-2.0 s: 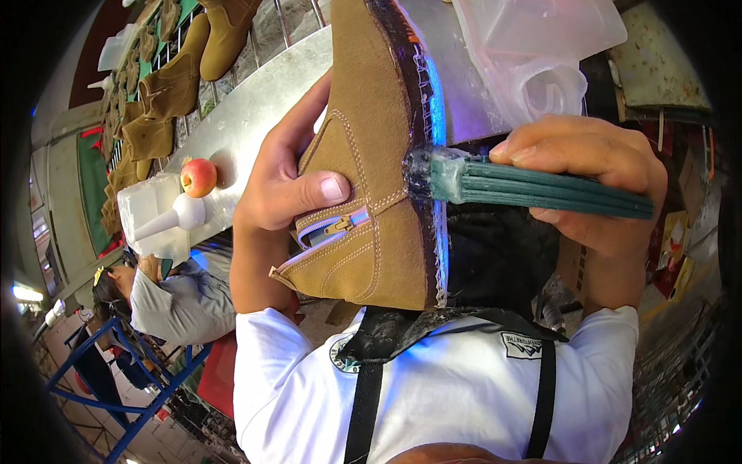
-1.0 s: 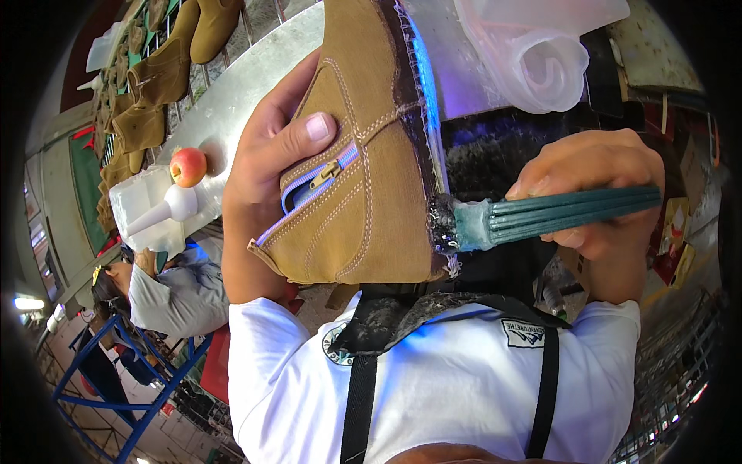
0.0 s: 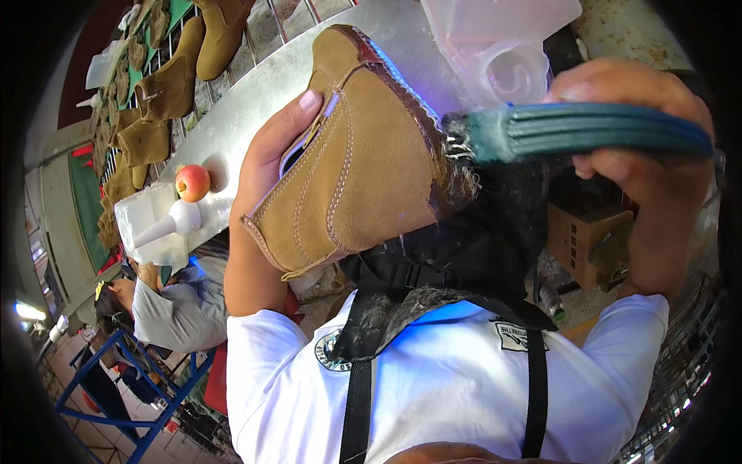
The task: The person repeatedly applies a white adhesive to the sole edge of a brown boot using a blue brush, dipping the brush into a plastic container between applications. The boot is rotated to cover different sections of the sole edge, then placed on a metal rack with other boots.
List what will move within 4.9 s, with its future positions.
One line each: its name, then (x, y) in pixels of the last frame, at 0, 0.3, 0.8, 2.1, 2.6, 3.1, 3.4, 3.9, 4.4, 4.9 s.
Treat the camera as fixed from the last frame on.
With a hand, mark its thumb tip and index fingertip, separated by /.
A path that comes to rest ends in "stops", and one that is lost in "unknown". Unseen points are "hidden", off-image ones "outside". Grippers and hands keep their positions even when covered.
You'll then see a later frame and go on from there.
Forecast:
blue-green glue brush: (574, 131) (570, 169) (563, 205) (591, 156) (578, 143) (559, 154) (554, 161) (620, 108) (591, 115) (568, 127)
brown suede zip boot: (354, 162) (347, 159) (337, 169) (330, 227) (331, 243) (327, 246) (327, 251) (206, 170) outside outside
left hand: (307, 94)/(348, 86) (296, 94)/(343, 87) (299, 103)/(334, 100) (264, 192)/(363, 214) (331, 230)/(390, 266) (340, 230)/(398, 256) (344, 233)/(392, 256) (245, 117)/(258, 86) outside outside
right hand: (601, 181)/(577, 100) (581, 192)/(566, 134) (594, 237)/(578, 168) (571, 116)/(545, 100) (588, 147)/(559, 130) (613, 193)/(565, 162) (586, 206)/(554, 176) (636, 143)/(636, 94) (593, 133)/(611, 100) (575, 154)/(593, 116)

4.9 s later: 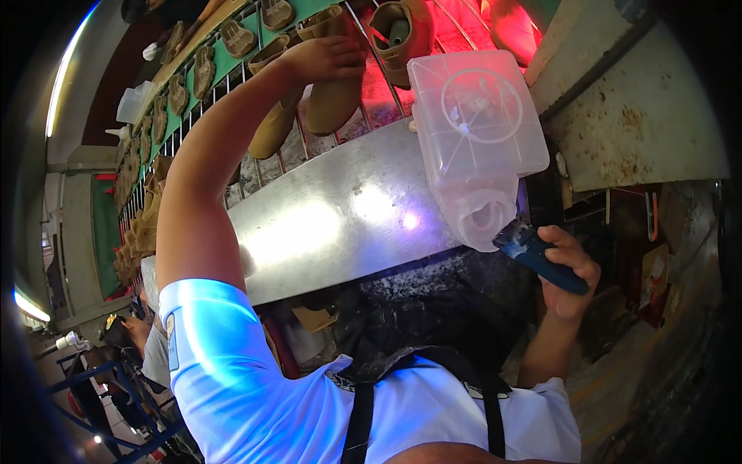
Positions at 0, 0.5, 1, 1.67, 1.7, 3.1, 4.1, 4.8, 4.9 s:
blue-green glue brush: (540, 258) (511, 241) (472, 211) stops
brown suede zip boot: hidden hidden hidden hidden hidden hidden (180, 199) (214, 170) (212, 164)
left hand: (334, 69)/(364, 67) (321, 166)/(333, 133) (312, 266)/(303, 244) (303, 263)/(293, 244) (302, 263)/(292, 244) (299, 267)/(288, 252) (228, 216)/(204, 203) (227, 147)/(203, 130) (221, 146)/(192, 130)
right hand: (541, 283)/(557, 255) (508, 252)/(510, 218) (523, 213)/(544, 179) (527, 195)/(545, 166) (527, 196)/(544, 167) (530, 193)/(539, 169) (576, 236)/(567, 229) (507, 211)/(527, 163) (500, 212)/(515, 164)

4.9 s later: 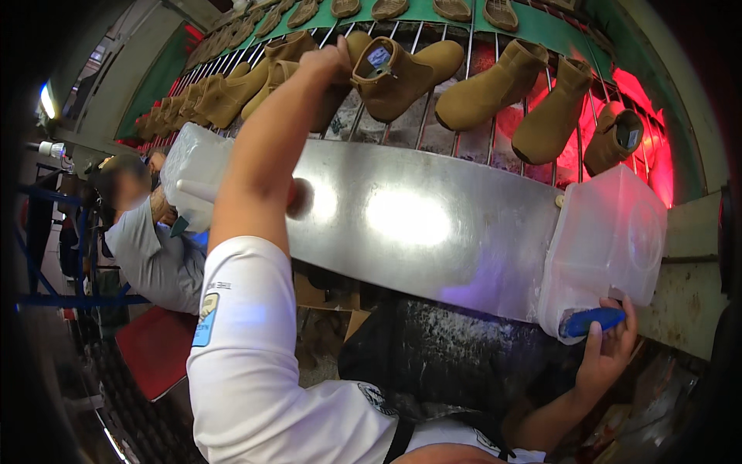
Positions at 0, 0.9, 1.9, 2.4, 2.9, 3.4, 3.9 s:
blue-green glue brush: (592, 320) (593, 334) (587, 329) (592, 337) (587, 331) (504, 323) (475, 372)
brown suede zip boot: (336, 84) (475, 231) (491, 191) (453, 239) (463, 301) (421, 293) (425, 292)
left hand: (356, 75)/(338, 37) (455, 274)/(468, 183) (531, 146)/(516, 95) (446, 297)/(459, 217) (468, 304)/(449, 223) (410, 328)/(388, 307) (422, 359)/(402, 331)
right hand: (597, 325)/(626, 297) (587, 322)/(590, 318) (590, 321)/(591, 315) (593, 327)/(594, 320) (586, 329)/(584, 319) (529, 336)/(508, 311) (482, 385)/(482, 353)

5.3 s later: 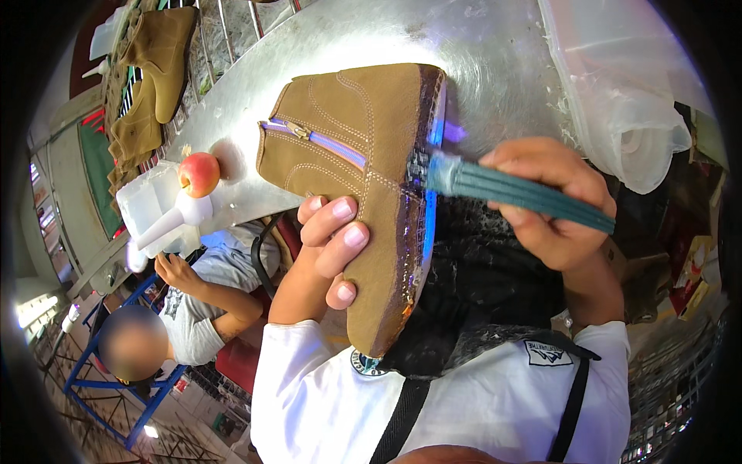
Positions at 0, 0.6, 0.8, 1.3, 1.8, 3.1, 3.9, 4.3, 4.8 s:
blue-green glue brush: (510, 191) (508, 246) (514, 252) (524, 318) (541, 356) (586, 385) (588, 461) (636, 451) hidden
brown suede zip boot: (371, 186) (373, 190) (375, 193) (384, 208) (408, 237) (453, 247) (484, 229) (525, 178) (535, 96)
left hand: (428, 238)/(339, 300) (420, 233)/(353, 295) (420, 255)/(362, 296) (414, 251)/(393, 296) (422, 238)/(405, 269) (440, 220)/(452, 240) (471, 202)/(512, 155) (476, 192)/(554, 46) (473, 185)/outside
right hand: (505, 198)/(507, 163) (500, 249)/(510, 213) (510, 264)/(514, 233) (517, 327)/(524, 295) (551, 365)/(538, 341) (577, 399)/(593, 367) outside/(617, 440) (632, 455)/outside unknown

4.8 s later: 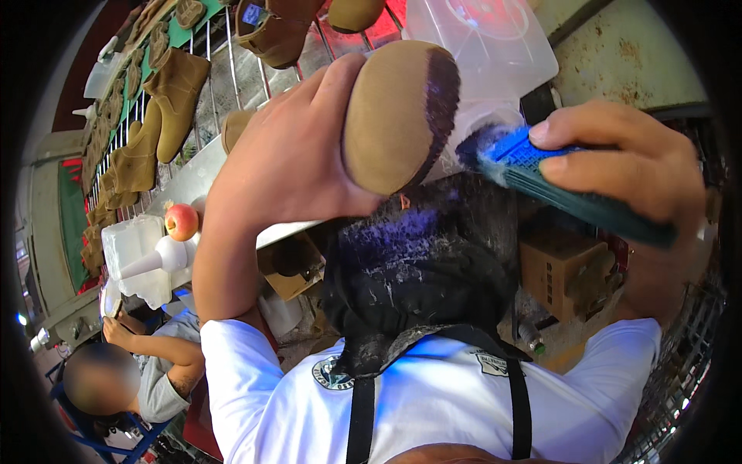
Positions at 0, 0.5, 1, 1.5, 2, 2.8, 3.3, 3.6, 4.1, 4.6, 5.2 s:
blue-green glue brush: (566, 186) (463, 193) (496, 88) (478, 147) (446, 164) (429, 190) (547, 144) (530, 145) (522, 196) (490, 259) (483, 219)
brown suede zip boot: (392, 119) (337, 102) (345, 104) (339, 102) (337, 115) (324, 123) (243, 220) (235, 234) (325, 201) (339, 220) (340, 220)
left hand: (375, 177)/(377, 65) (353, 199)/(337, 54) (344, 204)/(345, 117) (342, 186)/(321, 45) (333, 168)/(328, 59) (362, 152)/(313, 25) (285, 266)/(285, 199) (277, 268)/(272, 208) (304, 228)/(284, 121) (320, 237)/(321, 128) (332, 238)/(319, 124)
right hand: (580, 209)/(558, 160) (479, 202)/(457, 174) (528, 112)/(486, 54) (500, 157)/(471, 132) (464, 179)/(445, 153) (432, 201)/(413, 178) (545, 141)/(545, 133) (527, 152)/(525, 133) (552, 173)/(526, 169) (525, 291)/(495, 226) (498, 249)/(486, 193)

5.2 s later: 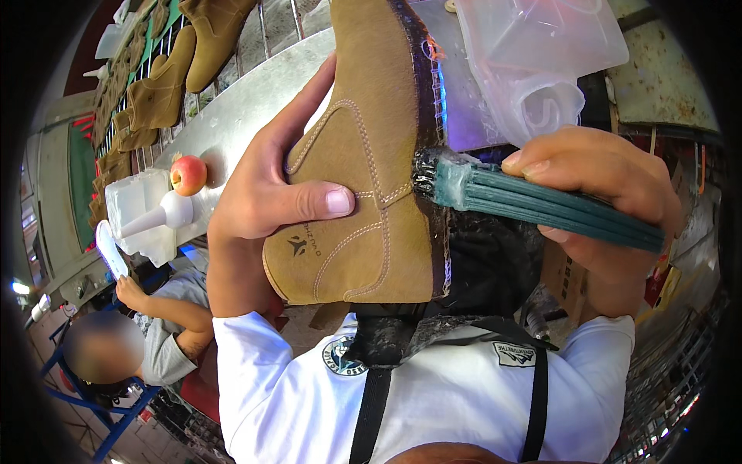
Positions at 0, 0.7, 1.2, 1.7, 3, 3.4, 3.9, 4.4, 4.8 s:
blue-green glue brush: (536, 203) (538, 206) (545, 237) (569, 265) (630, 195) (618, 198) (586, 192) (570, 200) (578, 214)
brown suede zip boot: (365, 180) (366, 188) (367, 188) (367, 184) (354, 213) (356, 224) (367, 241) (368, 247) (361, 250)
left hand: (356, 200)/(348, 71) (349, 190)/(363, 85) (345, 163)/(359, 87) (314, 117)/(374, 93) (351, 223)/(389, 209) (362, 242)/(400, 221) (370, 252)/(410, 227) (366, 257)/(410, 227) (375, 258)/(420, 221)
right hand: (546, 240)/(542, 173) (549, 243)/(539, 185) (563, 280)/(549, 217) (577, 293)/(582, 236) (641, 218)/(622, 177) (638, 222)/(621, 184) (634, 214)/(612, 178) (610, 238)/(599, 211) (592, 214)/(576, 174)

